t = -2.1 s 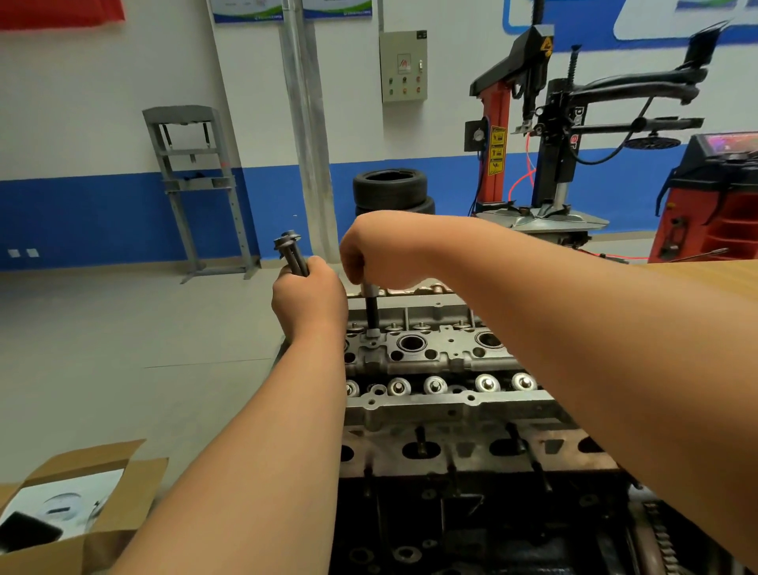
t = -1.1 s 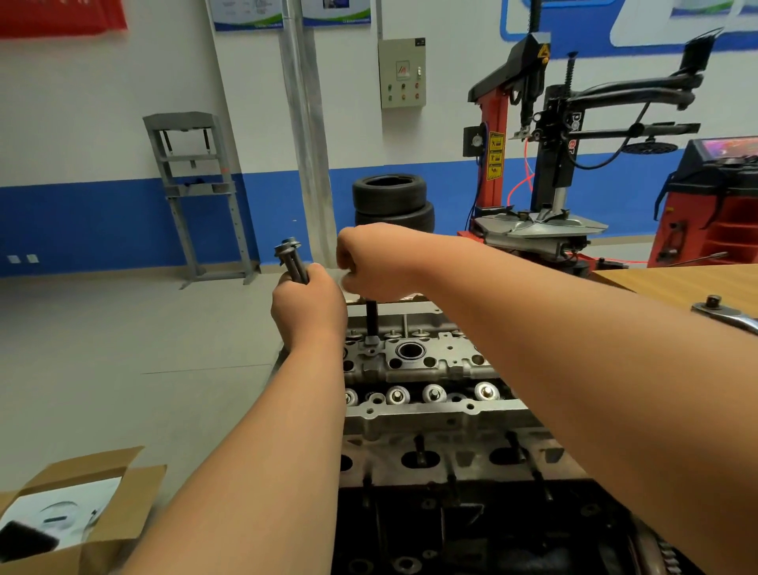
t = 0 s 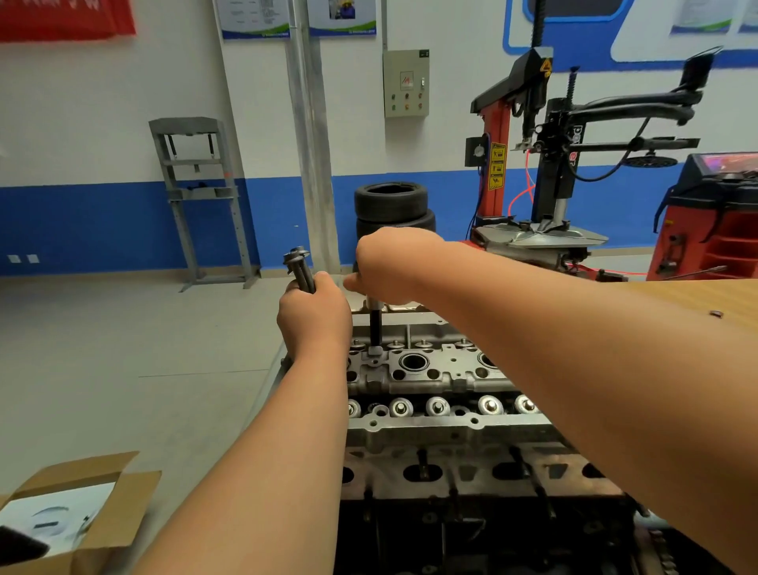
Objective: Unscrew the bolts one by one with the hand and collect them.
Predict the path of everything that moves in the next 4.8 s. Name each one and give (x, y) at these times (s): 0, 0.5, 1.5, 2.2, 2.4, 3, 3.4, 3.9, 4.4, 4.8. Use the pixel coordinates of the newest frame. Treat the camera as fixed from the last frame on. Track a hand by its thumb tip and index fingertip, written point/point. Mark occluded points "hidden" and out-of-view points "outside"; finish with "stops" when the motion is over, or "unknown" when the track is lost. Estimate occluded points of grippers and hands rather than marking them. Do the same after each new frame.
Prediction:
right hand: (347, 274)/(380, 279) (348, 278)/(381, 282) (341, 267)/(383, 270) (362, 279)/(366, 281) (353, 293)/(369, 286) (353, 258)/(379, 262) (345, 266)/(384, 270) (352, 275)/(385, 280) (363, 270)/(337, 262) (376, 270)/(348, 268)

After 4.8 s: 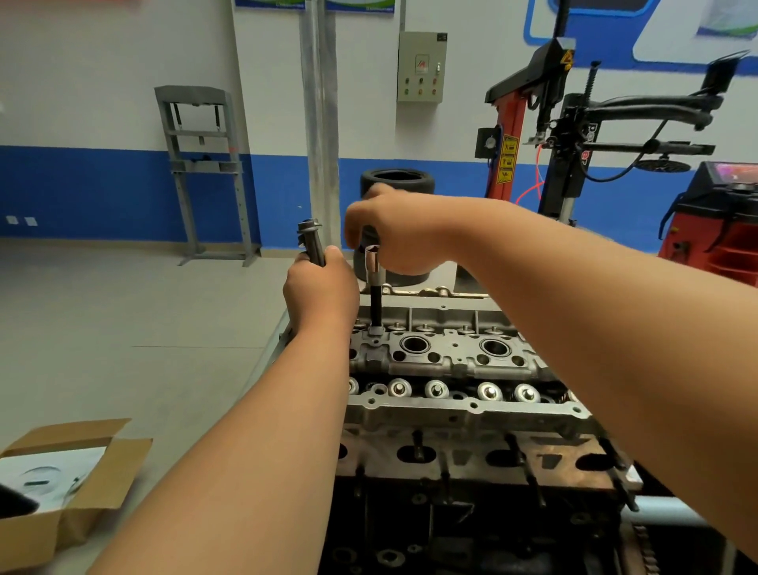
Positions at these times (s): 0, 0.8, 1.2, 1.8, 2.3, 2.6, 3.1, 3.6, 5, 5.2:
long black and chrome bit socket: (375, 292) (378, 290) (369, 253) (460, 295) (461, 299) (460, 301) (459, 304) (457, 307) (449, 298) (404, 318)
bunch of long steel bolts: (313, 244) (313, 245) (317, 245) (377, 273) (368, 270) (385, 277) (360, 264) (382, 280) (376, 248) (345, 256)
left hand: (326, 249)/(333, 263) (327, 250)/(334, 264) (331, 248)/(341, 268) (368, 284)/(370, 290) (362, 282)/(352, 289) (374, 287)/(367, 291) (354, 275)/(349, 290) (376, 287)/(372, 300) (404, 253)/(392, 271) (364, 259)/(356, 285)
right hand: (383, 248)/(354, 245) (372, 250)/(361, 251) (358, 212)/(377, 223) (482, 247)/(470, 274) (476, 249)/(476, 278) (473, 250)/(476, 280) (472, 253)/(480, 282) (469, 253)/(480, 281) (459, 237)/(458, 273) (396, 249)/(397, 284)

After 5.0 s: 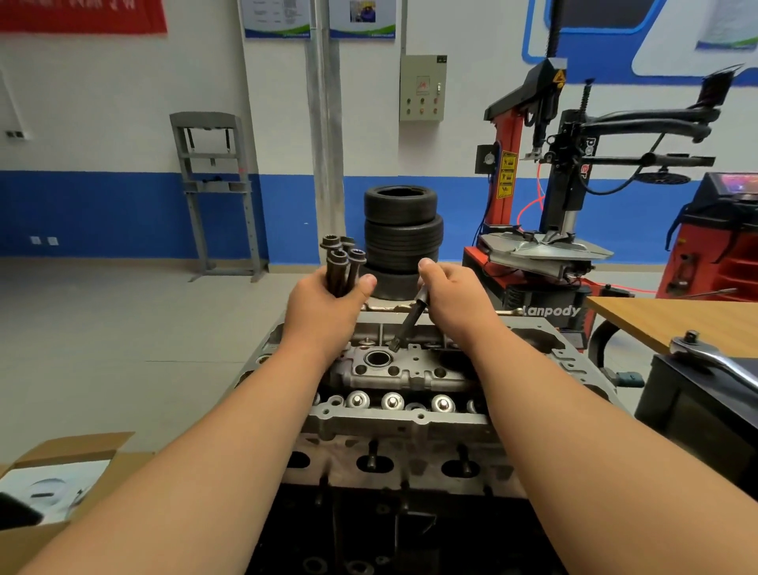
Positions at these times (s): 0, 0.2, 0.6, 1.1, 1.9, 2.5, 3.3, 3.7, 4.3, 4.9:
long black and chrome bit socket: (413, 314) (364, 333) (337, 360) (331, 365) stops
bunch of long steel bolts: (341, 268) (315, 276) (311, 274) (315, 274) (311, 272) (314, 263) (315, 262) (316, 258) (315, 266) (315, 256)
left hand: (368, 272)/(357, 289) (333, 278)/(324, 302) (314, 294)/(317, 310) (304, 297)/(316, 305) (298, 308)/(312, 313) (310, 307)/(316, 301) (310, 306)/(313, 308) (308, 308)/(314, 311) (310, 304)/(317, 303) (308, 304)/(316, 311)
right hand: (422, 257)/(421, 290) (356, 269)/(358, 301) (306, 304)/(327, 319) (302, 327)/(319, 331) (291, 297)/(331, 294) (322, 321)/(318, 320) (323, 323)/(311, 322) (318, 323)/(300, 318) (299, 311)/(335, 313) (301, 325)/(310, 303)

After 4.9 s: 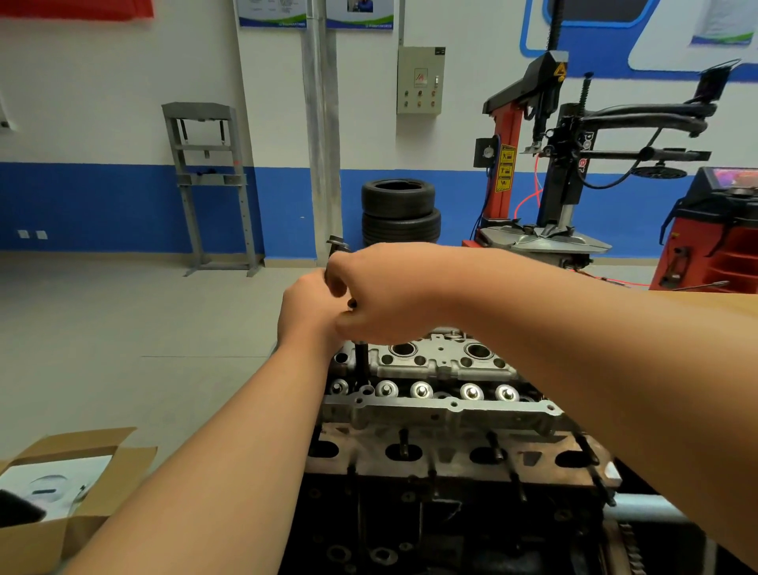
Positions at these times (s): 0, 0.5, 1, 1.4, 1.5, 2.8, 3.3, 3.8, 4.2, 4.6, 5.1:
bunch of long steel bolts: (336, 247) (334, 262) (334, 241) (339, 280) (334, 244) (334, 257) (337, 278) (334, 265) (334, 261) (335, 262) (336, 243)
right hand: (333, 315)/(339, 293) (332, 294)/(357, 290) (360, 302)/(329, 292) (353, 308)/(323, 288) (324, 310)/(351, 294) (347, 301)/(348, 295) (338, 302)/(317, 277) (326, 298)/(356, 286) (321, 286)/(356, 284) (324, 292)/(371, 294) (354, 299)/(340, 291)

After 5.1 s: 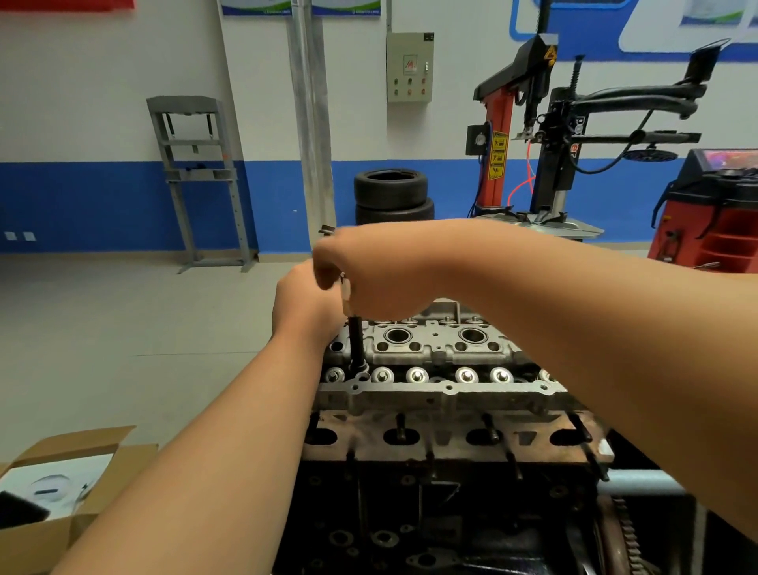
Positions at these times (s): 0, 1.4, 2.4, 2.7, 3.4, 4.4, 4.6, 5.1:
long black and chrome bit socket: (354, 326) (358, 335) (458, 306) (457, 310) (338, 278) (303, 270) (294, 270) (290, 271)
bunch of long steel bolts: (328, 232) (327, 246) (365, 309) (270, 228) (258, 253) (230, 268) stops
left hand: (314, 292)/(326, 297) (321, 289)/(332, 295) (367, 334)/(341, 347) (298, 213)/(307, 240) (292, 246)/(288, 267) (262, 262)/(258, 280) stops
right hand: (347, 287)/(333, 279) (317, 272)/(347, 274) (477, 256)/(478, 284) (473, 257)/(478, 285) (334, 223)/(348, 238) (284, 269)/(290, 260) (275, 271)/(283, 260) (270, 270)/(276, 247)

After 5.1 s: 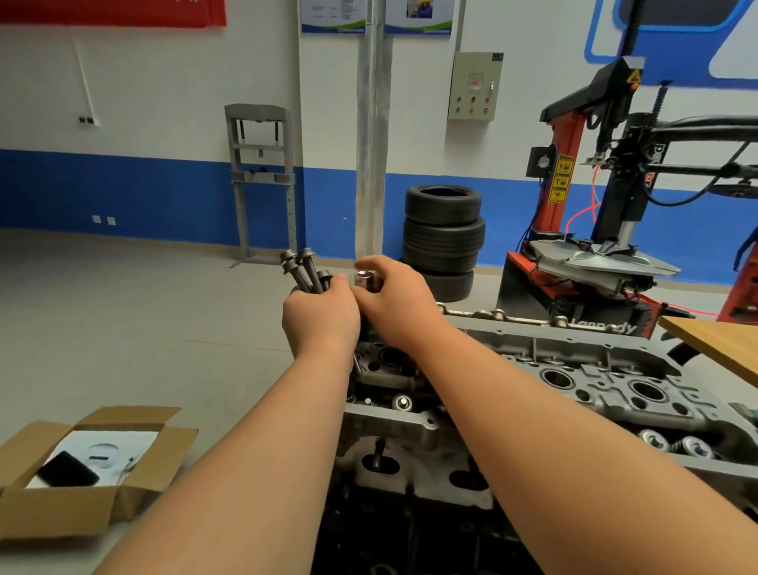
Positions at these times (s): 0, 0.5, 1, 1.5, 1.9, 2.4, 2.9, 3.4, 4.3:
long black and chrome bit socket: (362, 285) (364, 308) (371, 284) (369, 283) (366, 281) (363, 302) (361, 304) (369, 301) (361, 278)
bunch of long steel bolts: (306, 274) (303, 275) (341, 266) (335, 270) (329, 270) (306, 271) (306, 269) (326, 265) (326, 274)
left hand: (334, 272)/(331, 288) (337, 276)/(330, 287) (371, 282)/(368, 280) (377, 285)/(367, 276) (372, 281)/(358, 275) (356, 269)/(338, 285) (347, 269)/(336, 281) (362, 265)/(354, 275) (376, 272)/(349, 282)
right hand: (345, 282)/(351, 259) (351, 284)/(352, 273) (363, 302)/(356, 297) (364, 316)/(360, 319) (365, 309)/(366, 321) (358, 311)/(362, 317) (360, 290)/(357, 296) (360, 286)/(368, 289) (367, 314)/(369, 325)

